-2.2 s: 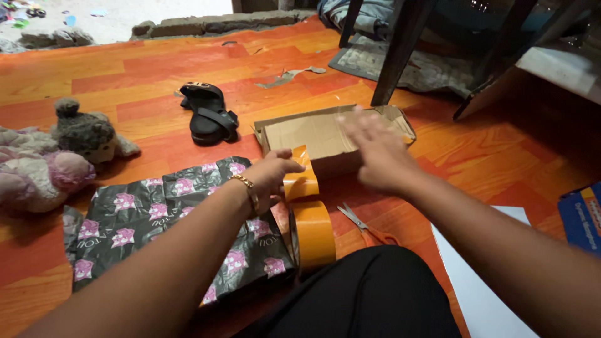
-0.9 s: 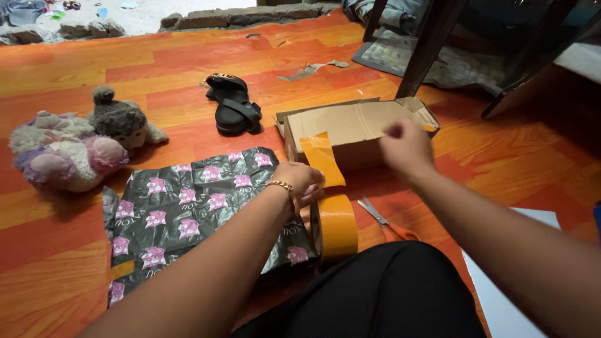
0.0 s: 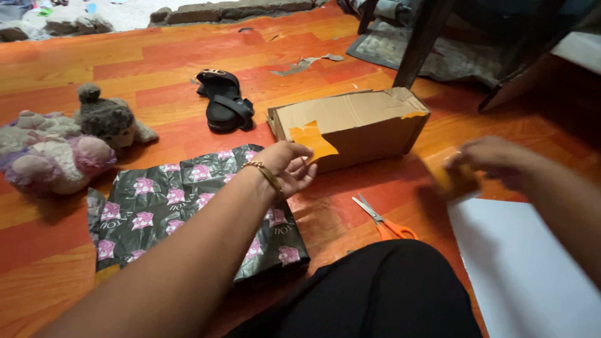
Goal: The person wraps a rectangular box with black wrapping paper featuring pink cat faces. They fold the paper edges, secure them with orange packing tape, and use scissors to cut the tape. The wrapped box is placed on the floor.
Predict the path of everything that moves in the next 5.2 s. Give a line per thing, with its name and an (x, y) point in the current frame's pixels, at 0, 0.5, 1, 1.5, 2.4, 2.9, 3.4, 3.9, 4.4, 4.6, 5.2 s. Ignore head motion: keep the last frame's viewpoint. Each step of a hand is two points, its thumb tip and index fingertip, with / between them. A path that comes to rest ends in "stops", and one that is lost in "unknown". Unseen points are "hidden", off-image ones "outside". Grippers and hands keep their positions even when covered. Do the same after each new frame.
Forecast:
brown cardboard box: (349, 128) (349, 128) (349, 128) (349, 128) (349, 128) (349, 119) (380, 147) (388, 135) (379, 128) (377, 127) (365, 140)
roll of orange packing tape: (451, 175) (455, 159) (461, 153) stops
orange-handled scissors: (381, 221) (381, 221) (381, 217) (380, 218) (427, 194) (372, 69) (418, 99) (447, 111) (440, 94) (435, 99) (418, 109)
strip of orange tape: (313, 142) (311, 143) (311, 146) (315, 151) (311, 146) (304, 141) (306, 138) (309, 129) (295, 106) (300, 101) (293, 109)
left hand: (308, 152)/(298, 145) (308, 158)/(301, 152) (309, 164)/(301, 158) (310, 169)/(303, 167) (300, 142)/(305, 147) (292, 146)/(290, 149) (289, 145)/(285, 145) (289, 137)/(280, 136) (288, 110)/(276, 117) (285, 112)/(275, 117) (270, 117)/(268, 118)
right hand: (453, 164)/(451, 162) (464, 181)/(477, 156) (400, 237)/(405, 221) (391, 242)/(401, 222) (439, 204)/(435, 194) (385, 93)/(386, 68) (422, 120)/(422, 111) (430, 138)/(441, 123) (419, 120)/(430, 110) (415, 126)/(427, 116) (406, 133)/(416, 127)

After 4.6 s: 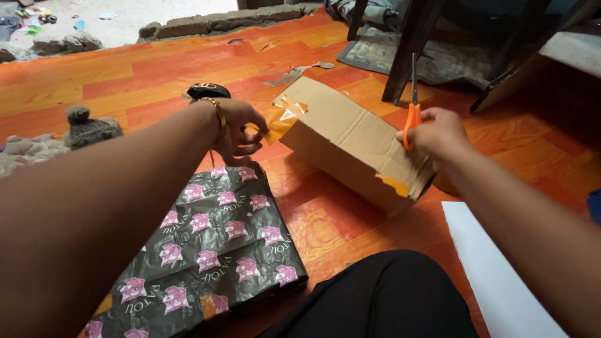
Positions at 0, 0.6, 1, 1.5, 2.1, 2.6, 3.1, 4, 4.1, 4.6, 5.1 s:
brown cardboard box: (357, 143) (347, 155) (306, 148) stops
orange-handled scissors: (413, 111) (400, 120) (388, 72) (310, 136) (295, 173) (287, 179) (282, 169) stops
strip of orange tape: (284, 118) (278, 126) (272, 132) (268, 137) (268, 141) stops
left hand: (268, 130)/(260, 135) (255, 135)/(254, 136) (255, 145)/(249, 145) (249, 146)/(246, 147) (248, 150)/(243, 155) (246, 154)/(229, 143) (246, 160)/(241, 159) (246, 159)/(242, 155) (246, 159)/(240, 155) (247, 158)/(249, 159) (244, 156)/(241, 154)
right hand: (399, 136)/(410, 125) (392, 143)/(400, 136) (389, 80)/(383, 100) (320, 133)/(307, 162) (305, 165)/(294, 206) (299, 170)/(289, 212) (291, 159)/(285, 199) (287, 156)/(283, 191) (289, 156)/(285, 190) (289, 165)/(287, 189) (291, 168)/(287, 189)

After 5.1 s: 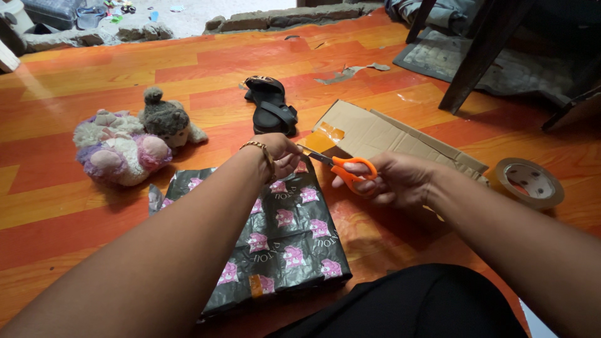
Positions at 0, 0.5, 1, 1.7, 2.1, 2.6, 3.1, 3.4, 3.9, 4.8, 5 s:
orange-handled scissors: (335, 163) (332, 156) (337, 162) (360, 119) (347, 157) (340, 160) (330, 162) (325, 160) (321, 158) stops
strip of orange tape: (321, 138) (321, 138) (315, 141) (312, 146) (312, 143) (313, 143) stops
left hand: (298, 147)/(294, 146) (298, 145)/(291, 140) (298, 146)/(295, 150) (289, 158)/(287, 157) (291, 155)/(289, 156) (294, 153)/(294, 156) (293, 152)/(290, 154) (294, 151)/(294, 152) (288, 150)/(288, 153) stops
right hand: (348, 165)/(339, 185) (350, 146)/(333, 182) (353, 150)/(336, 193) (373, 124)/(347, 141) (365, 144)/(351, 188) (356, 148)/(348, 192) (348, 151)/(335, 192) (344, 152)/(327, 188) (341, 151)/(324, 186) (335, 160)/(328, 181) (336, 154)/(327, 180)

